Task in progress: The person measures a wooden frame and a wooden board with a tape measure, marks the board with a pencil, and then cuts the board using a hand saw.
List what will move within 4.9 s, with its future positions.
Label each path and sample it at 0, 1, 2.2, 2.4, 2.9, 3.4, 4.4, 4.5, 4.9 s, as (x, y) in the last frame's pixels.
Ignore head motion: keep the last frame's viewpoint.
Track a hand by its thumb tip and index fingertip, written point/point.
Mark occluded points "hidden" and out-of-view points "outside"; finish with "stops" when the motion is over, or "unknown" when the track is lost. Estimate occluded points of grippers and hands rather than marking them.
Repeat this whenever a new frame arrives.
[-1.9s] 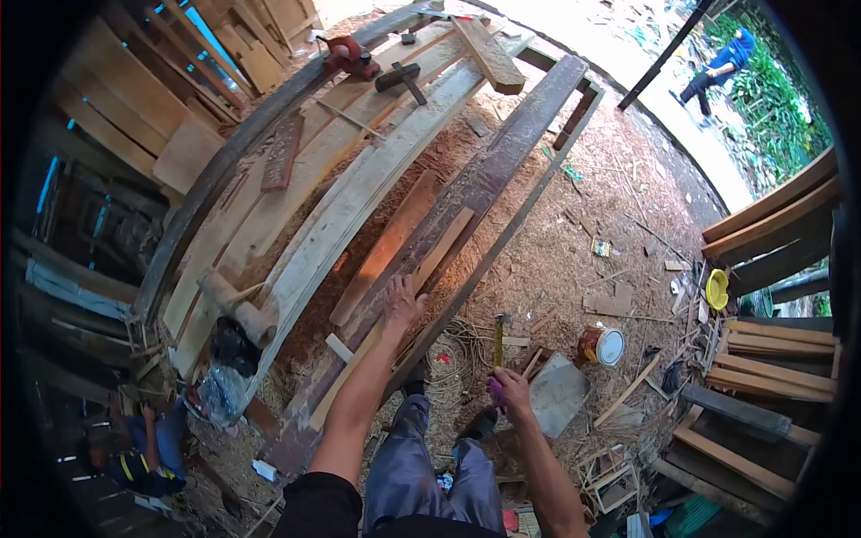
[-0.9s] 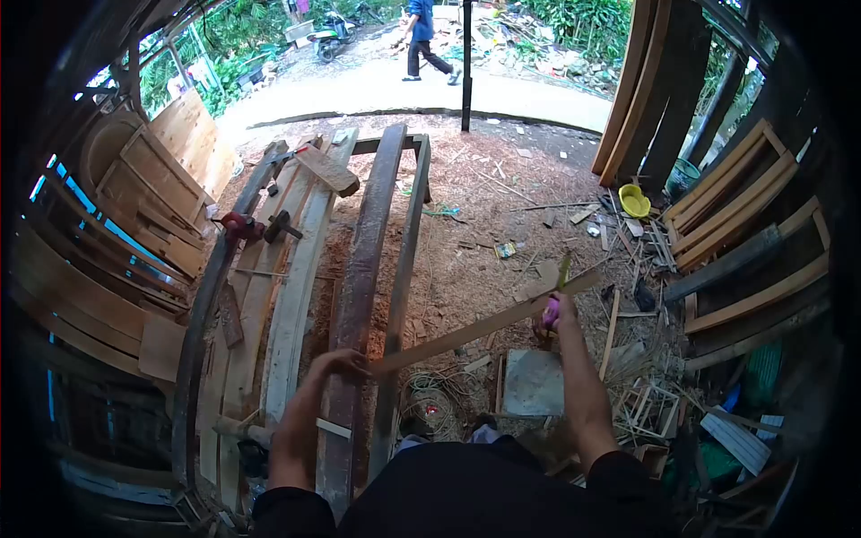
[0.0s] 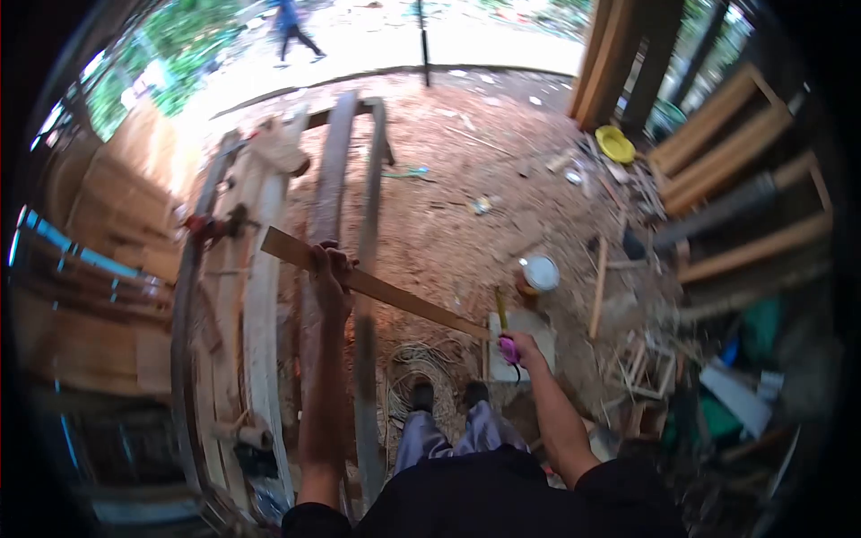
long light wooden board: (383, 292) (629, 373) (703, 485) (710, 479) (682, 449) (655, 430) (648, 401) stops
pink and blue tape measure: (509, 350) (636, 446) (669, 512) (664, 513) (648, 485) (645, 451) (635, 430) stops
left hand: (317, 245)/(331, 247) (635, 364)/(645, 362) (717, 486)/(729, 486) (739, 462)/(746, 458) (727, 383)/(731, 375) (674, 376)/(670, 374) (662, 369)/(658, 368) stops
right hand: (506, 330)/(501, 337) (651, 435)/(645, 434) (684, 510)/(683, 505) (679, 509)/(677, 504) (658, 478)/(654, 475) (650, 447)/(645, 449) (639, 425)/(638, 428) stops

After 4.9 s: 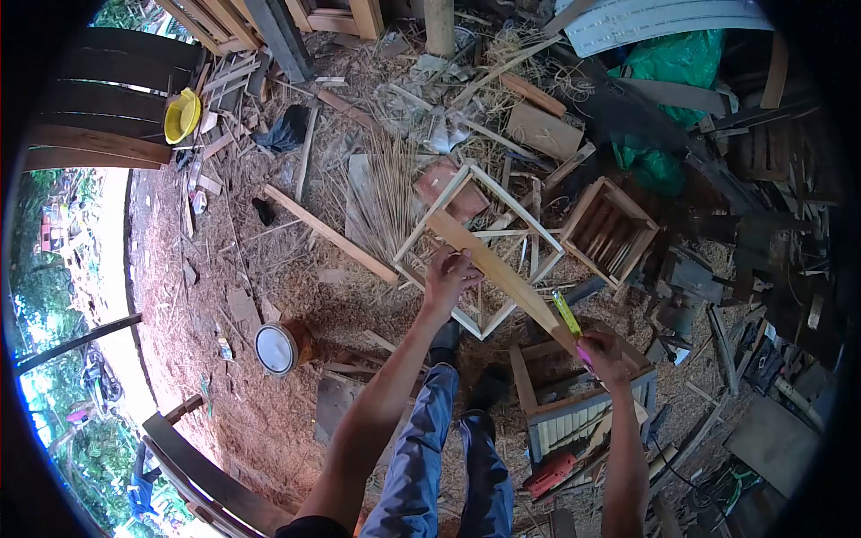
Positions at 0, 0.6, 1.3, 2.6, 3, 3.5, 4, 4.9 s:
pink and blue tape measure: (585, 354) (587, 354) (587, 354) (577, 339) stops
left hand: (468, 247)/(468, 244) (426, 231)/(423, 205) (431, 217)/(427, 205) (423, 221)/(421, 208) (421, 241)/(426, 221) (458, 266)/(479, 244) (517, 305)/(537, 284) (507, 295)/(527, 274)

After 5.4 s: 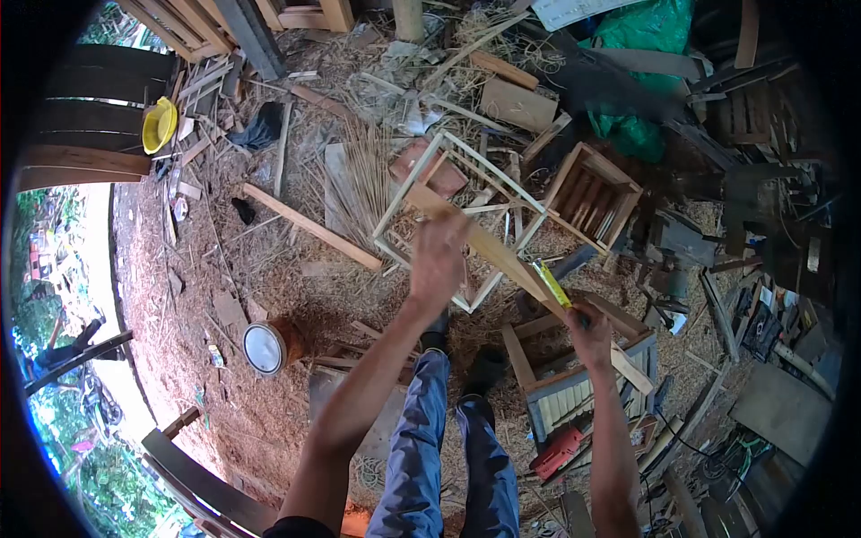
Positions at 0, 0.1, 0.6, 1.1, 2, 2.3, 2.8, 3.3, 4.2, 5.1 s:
long light wooden board: (531, 282) (532, 283) (528, 278) (525, 275) (527, 278) (529, 280) (532, 283) (536, 285) (551, 297) (551, 297)
pink and blue tape measure: (576, 316) (576, 315) (575, 309) (575, 309) (573, 310) (572, 309) (573, 308) (573, 309) (581, 420) (570, 423)
left hand: (458, 242)/(471, 217) (413, 209)/(410, 182) (411, 183)/(407, 176) (404, 205)/(404, 178) (401, 202)/(404, 207) (400, 186)/(410, 192) (400, 184)/(414, 191) (493, 282)/(504, 259) (590, 427)/(592, 414) outside
right hand: (571, 309)/(572, 304) (567, 307)/(573, 303) (565, 300)/(568, 299) (566, 299)/(567, 299) (566, 300)/(569, 299) (566, 299)/(567, 301) (566, 298)/(566, 298) (567, 298)/(570, 294) (601, 428)/(607, 419) outside

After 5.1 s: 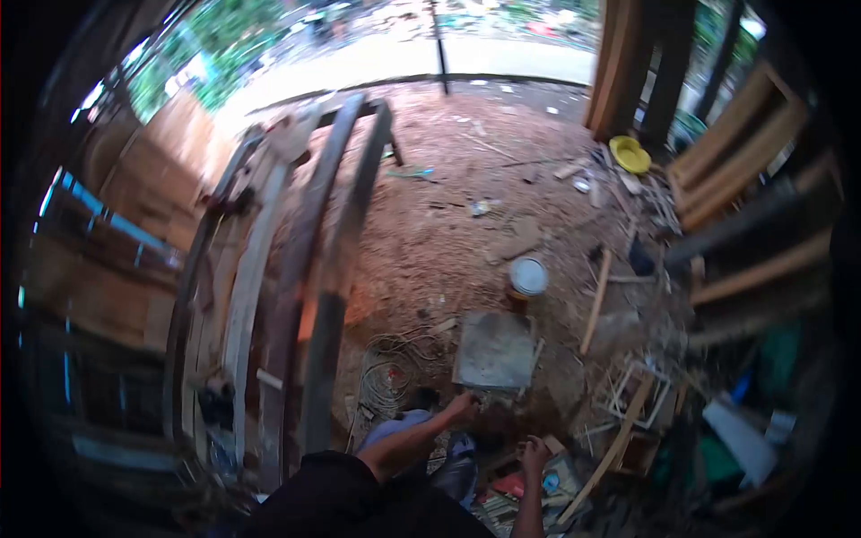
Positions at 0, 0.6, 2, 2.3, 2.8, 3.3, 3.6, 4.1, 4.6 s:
long light wooden board: (612, 451) (612, 451) (612, 451) (612, 451) (612, 451) (612, 451) (612, 451) (612, 451) (617, 428)
black marking pencil: hidden hidden (328, 144) (347, 168) (489, 396) (560, 495) (597, 480) (645, 451) (658, 426)
left hand: (481, 400)/(480, 397) (331, 384)/(338, 385) (327, 150)/(324, 150) (337, 172)/(340, 170) (479, 373)/(484, 373) (583, 487)/(587, 483) (620, 473)/(620, 471) (659, 380)/(659, 381) (647, 408)/(655, 409)
right hand: (530, 439)/(529, 432) (372, 380)/(372, 374) (335, 150)/(335, 144) (354, 159)/(356, 162) (507, 417)/(507, 414) (543, 504)/(547, 502) (581, 488)/(584, 491) (647, 444)/(646, 444) (659, 431)/(658, 429)

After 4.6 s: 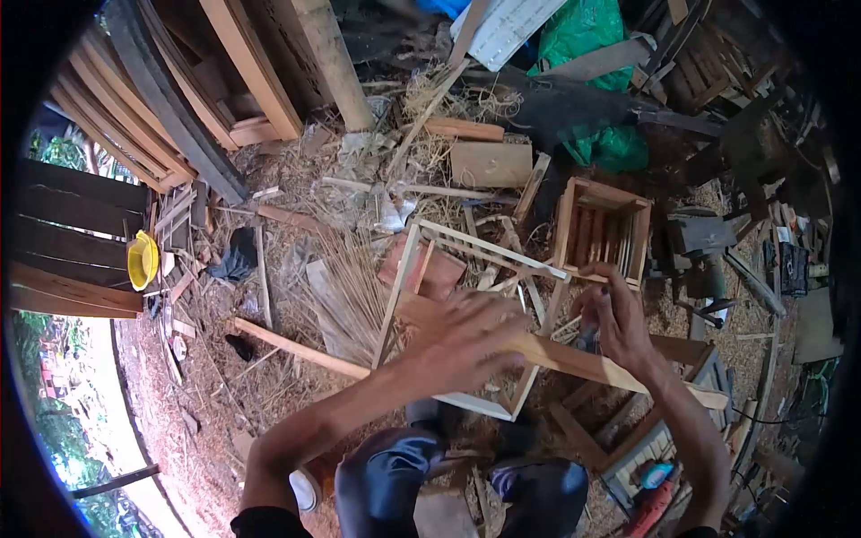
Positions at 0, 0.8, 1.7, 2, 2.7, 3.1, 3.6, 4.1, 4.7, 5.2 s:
long light wooden board: (558, 356) (572, 347) (555, 342) (554, 343) (570, 323) (566, 315) stops
black marking pencil: (581, 276) (606, 399) (592, 383) (592, 382) (547, 422) stops
left hand: (514, 351)/(521, 314) (524, 376)/(544, 339) (523, 363)/(543, 332) (522, 362)/(543, 332) (526, 370)/(543, 343) (526, 366)/(542, 341) stops
right hand: (604, 281)/(589, 269) (578, 383)/(580, 366) (559, 375)/(564, 369) (557, 377)/(562, 369) (543, 394)/(547, 401) (540, 392)/(543, 397) stops

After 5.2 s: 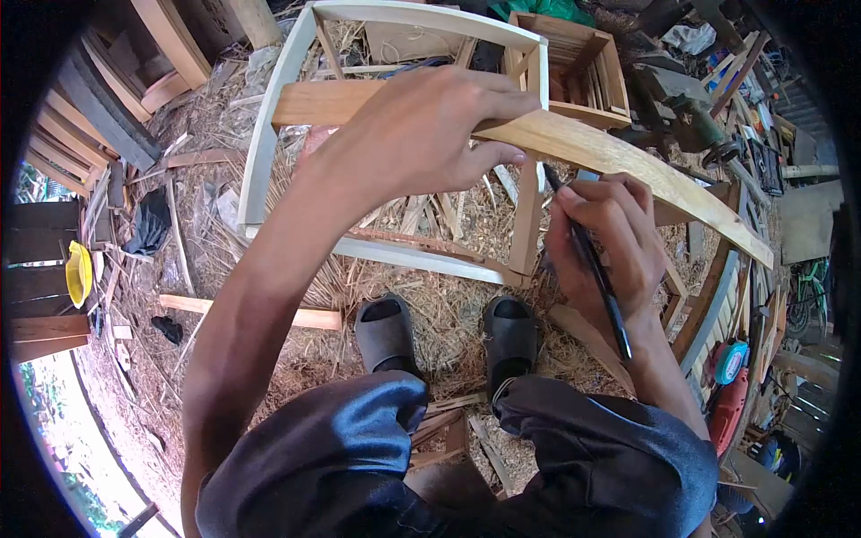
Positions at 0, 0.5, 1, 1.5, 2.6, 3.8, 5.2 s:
long light wooden board: (552, 133) (551, 130) (554, 131) (574, 129) (588, 119) (582, 124) (632, 157)
black marking pencil: (589, 258) (648, 151) (649, 152) (667, 119) (594, 68) (673, 73) (609, 180)
left hand: (513, 156)/(531, 103) (507, 157)/(533, 99) (509, 155)/(535, 97) (532, 145)/(534, 93) (547, 132)/(535, 94) (536, 142)/(522, 108) (277, 135)/(273, 139)
right hand: (562, 201)/(571, 201) (581, 143)/(589, 143) (582, 144)/(595, 147) (611, 101)/(609, 108) (570, 70)/(568, 92) (605, 71)/(584, 42) (626, 212)/(589, 134)

